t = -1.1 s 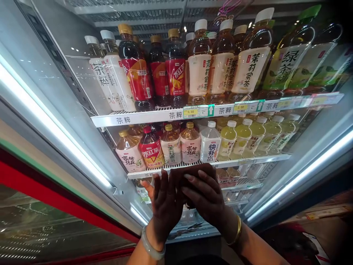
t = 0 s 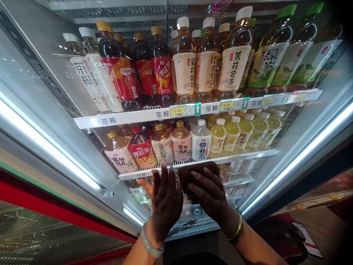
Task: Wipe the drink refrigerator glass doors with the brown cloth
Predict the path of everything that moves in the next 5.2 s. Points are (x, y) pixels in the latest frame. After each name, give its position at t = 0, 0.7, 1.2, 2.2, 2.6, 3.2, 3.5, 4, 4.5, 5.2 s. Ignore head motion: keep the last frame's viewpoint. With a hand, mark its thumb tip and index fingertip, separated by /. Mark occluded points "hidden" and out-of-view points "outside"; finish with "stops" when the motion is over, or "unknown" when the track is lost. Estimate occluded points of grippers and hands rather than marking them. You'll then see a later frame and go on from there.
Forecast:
brown cloth: (197, 178) (213, 170) (224, 168) (240, 168) (247, 167) (259, 164) (277, 158) (269, 162) (272, 158) (268, 156)
left hand: (175, 185)/(173, 175) (187, 184)/(188, 171) (198, 182)/(202, 169) (214, 179)/(222, 166) (226, 176)/(234, 161) (233, 171)/(244, 156) (235, 170)/(248, 155) (246, 174)/(264, 160) (292, 183)/(295, 154) (263, 164)/(289, 152)
right hand: (197, 189)/(188, 186) (208, 181)/(202, 178) (219, 179)/(213, 176) (237, 178)/(231, 175) (241, 177)/(236, 174) (255, 173)/(251, 171) (271, 165)/(269, 162) (264, 172)/(262, 167) (288, 178)/(275, 159) (277, 157)/(275, 146)

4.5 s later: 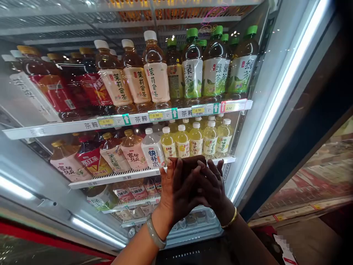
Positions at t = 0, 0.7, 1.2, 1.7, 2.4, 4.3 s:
brown cloth: (189, 172) (188, 169) (189, 179) (208, 176) (229, 165) (231, 192)
left hand: (206, 197)/(197, 169) (189, 177)/(196, 166) (191, 184)/(199, 174) (209, 181)/(217, 170) (226, 170)/(238, 159) (230, 191)/(240, 184)
right hand: (200, 192)/(193, 172) (204, 169)/(201, 158) (206, 167)/(202, 157) (222, 167)/(215, 156) (234, 165)/(231, 155) (237, 175)/(233, 163)

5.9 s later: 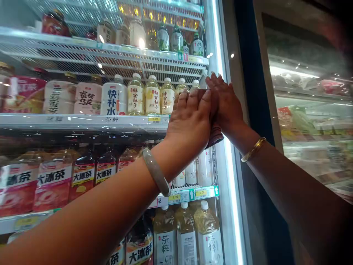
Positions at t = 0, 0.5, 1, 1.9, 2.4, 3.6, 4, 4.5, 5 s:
brown cloth: (210, 118) (206, 115) (203, 113) (195, 112) (165, 107) (174, 114) (164, 119) (146, 115) (147, 122)
left hand: (212, 118)/(209, 92) (203, 117)/(206, 91) (203, 112)/(203, 86) (198, 94)/(202, 78) (161, 113)/(160, 88) (153, 117)/(159, 93) (138, 116)/(140, 91) (129, 124)/(130, 98) (127, 124)/(130, 99)
right hand: (209, 94)/(203, 79) (208, 97)/(204, 81) (206, 95)/(204, 80) (203, 92)/(195, 76) (171, 112)/(164, 87) (174, 117)/(165, 100) (162, 118)/(152, 102) (142, 112)/(140, 99) (145, 117)/(139, 101)

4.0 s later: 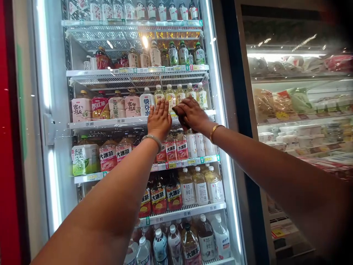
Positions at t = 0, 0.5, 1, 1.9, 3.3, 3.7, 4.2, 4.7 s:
brown cloth: (183, 115) (172, 114) (173, 117) (154, 125) (130, 135) (127, 134) (123, 135) (112, 135)
left hand: (169, 115)/(168, 101) (165, 119)/(163, 105) (164, 120)/(163, 106) (145, 128)/(144, 114) (125, 137)/(125, 122) (125, 137)/(125, 123) (120, 140)/(119, 125) (110, 141)/(107, 127)
right hand: (181, 115)/(175, 106) (171, 112)/(168, 105) (173, 115)/(168, 106) (155, 128)/(147, 118) (133, 136)/(125, 128) (128, 140)/(122, 125) (125, 137)/(120, 128) (114, 136)/(108, 127)

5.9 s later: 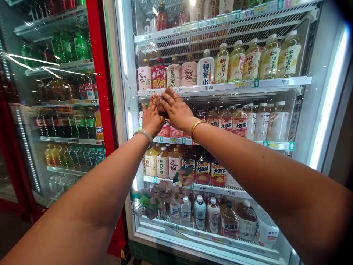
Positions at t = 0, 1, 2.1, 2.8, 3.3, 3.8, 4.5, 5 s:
brown cloth: (163, 107) (177, 123) (199, 123) (207, 125) (213, 126) (211, 130) (225, 127) (232, 124)
left hand: (162, 112)/(160, 96) (174, 126)/(167, 112) unknown
right hand: (166, 114)/(159, 100) (183, 130)/(174, 119) (202, 137)/(208, 132) unknown

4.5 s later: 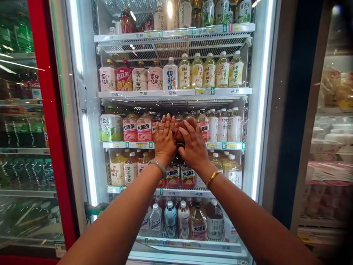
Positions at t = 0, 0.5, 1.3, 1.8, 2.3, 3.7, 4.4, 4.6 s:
brown cloth: (183, 132) (188, 129) (192, 129) (190, 134) (198, 133) (206, 136) (203, 127) (210, 141)
left hand: (177, 133)/(174, 117) (175, 134)/(174, 119) (196, 130)/(193, 115) (188, 135)/(186, 119) (197, 132)/(192, 114) (205, 145)/(213, 124) (207, 134)/(208, 112) (212, 151)/(215, 129)
right hand: (183, 146)/(179, 131) (189, 145)/(185, 127) (194, 139)/(194, 121) (188, 144)/(189, 124) (199, 134)/(194, 118) (218, 127)/(212, 114) stops

